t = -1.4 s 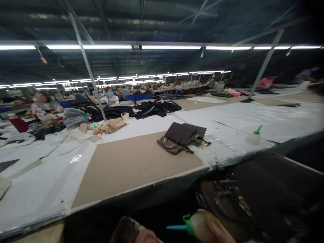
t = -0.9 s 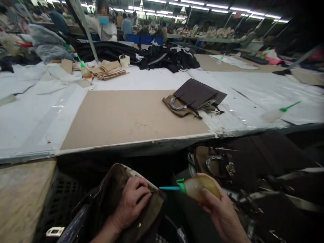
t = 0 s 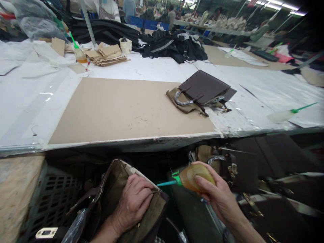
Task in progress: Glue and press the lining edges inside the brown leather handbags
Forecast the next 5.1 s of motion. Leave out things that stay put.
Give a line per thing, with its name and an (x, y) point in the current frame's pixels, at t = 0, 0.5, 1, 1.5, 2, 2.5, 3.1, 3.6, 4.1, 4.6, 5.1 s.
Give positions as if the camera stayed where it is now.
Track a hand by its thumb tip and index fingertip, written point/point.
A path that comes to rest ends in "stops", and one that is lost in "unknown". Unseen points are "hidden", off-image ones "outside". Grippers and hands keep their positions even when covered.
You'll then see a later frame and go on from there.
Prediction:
amber glue bottle with green nozzle: (195, 178) (192, 178) (188, 181) (188, 182) (184, 184) (190, 183) (188, 177) (194, 168) (180, 177) (190, 168) (183, 179)
left hand: (149, 194)/(154, 195) (149, 195)/(155, 195) (148, 195)/(154, 196) (148, 196)/(154, 197) (147, 196)/(151, 198) (145, 196)/(146, 200) (146, 196)/(150, 199) (144, 196)/(148, 199) (141, 199)/(147, 200) (141, 199)/(147, 194) (141, 201)/(147, 198)
right hand: (196, 175)/(194, 164) (192, 177)/(192, 163) (186, 184)/(185, 166) (187, 185)/(188, 167) (184, 188)/(185, 170) (190, 186)/(191, 168) (186, 178)/(184, 161) (193, 168)/(193, 155) (180, 177)/(182, 164) (203, 163)/(187, 159) (184, 178)/(185, 164)

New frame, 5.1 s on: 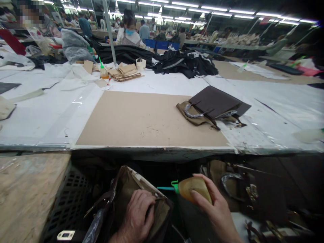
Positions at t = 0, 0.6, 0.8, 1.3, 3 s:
amber glue bottle with green nozzle: (193, 190) (183, 191) (178, 187) (173, 183) (229, 126)
brown leather handbag with gold clasp: (134, 208) (133, 208) (133, 207) (133, 206) (141, 198)
right hand: (194, 189)/(196, 176) (182, 194)/(185, 178) (177, 191)/(181, 176) (171, 185)/(175, 171) (225, 127)/(233, 125)

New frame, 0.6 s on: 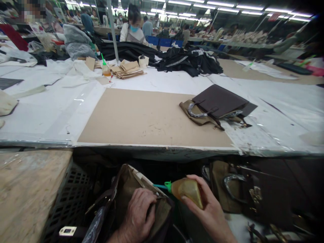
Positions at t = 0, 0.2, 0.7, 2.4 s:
amber glue bottle with green nozzle: (186, 192) (181, 188) (176, 184) (236, 126)
brown leather handbag with gold clasp: (135, 207) (135, 206) (135, 205) (142, 198)
right hand: (185, 195)/(189, 179) (180, 192)/(184, 176) (174, 186)/(178, 171) (231, 128)/(240, 125)

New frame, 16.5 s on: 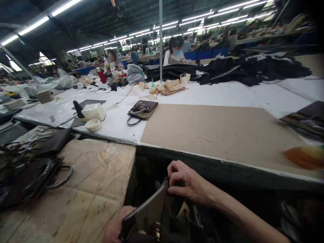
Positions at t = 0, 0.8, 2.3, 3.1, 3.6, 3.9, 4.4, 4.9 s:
brown leather handbag with wrapped handles: (159, 217) (158, 219) (171, 225) (170, 231) (176, 234) (183, 227) outside outside
left hand: (142, 232)/(141, 216) (137, 208)/(138, 201) (160, 201)/(158, 208) (161, 210)/(161, 211) (177, 206)/(166, 214) (182, 212)/(178, 210) (154, 201)/(167, 192) (219, 228)/(215, 220)
right hand: (169, 192)/(174, 194) (170, 185)/(175, 191) (182, 203)/(188, 208) (185, 203)/(192, 211) (188, 201)/(196, 203) (201, 242)/(204, 194) outside/(243, 219) outside

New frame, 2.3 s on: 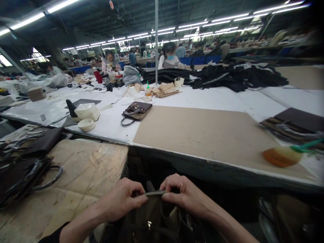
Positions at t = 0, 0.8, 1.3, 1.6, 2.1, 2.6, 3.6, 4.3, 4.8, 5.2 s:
brown leather handbag with wrapped handles: (154, 218) (153, 224) (158, 226) (165, 220) (191, 234) (207, 236) (197, 234) (208, 240) (194, 233) (194, 238)
left hand: (146, 197)/(144, 204) (147, 204)/(147, 206) (161, 200)/(151, 209) (166, 207)/(163, 205) (141, 197)/(154, 188) (197, 219)/(194, 212) (193, 209)/(185, 206) (193, 214)/(183, 207) (193, 212)/(184, 205) (197, 214)/(189, 210)
right hand: (166, 198)/(171, 202) (169, 198)/(174, 205) (172, 196)/(178, 197) (180, 232)/(187, 190) outside/(217, 210) (237, 237)/(233, 231) (217, 222)/(229, 236) (224, 231)/(211, 223) (220, 227)/(209, 223) (206, 227)/(211, 235)

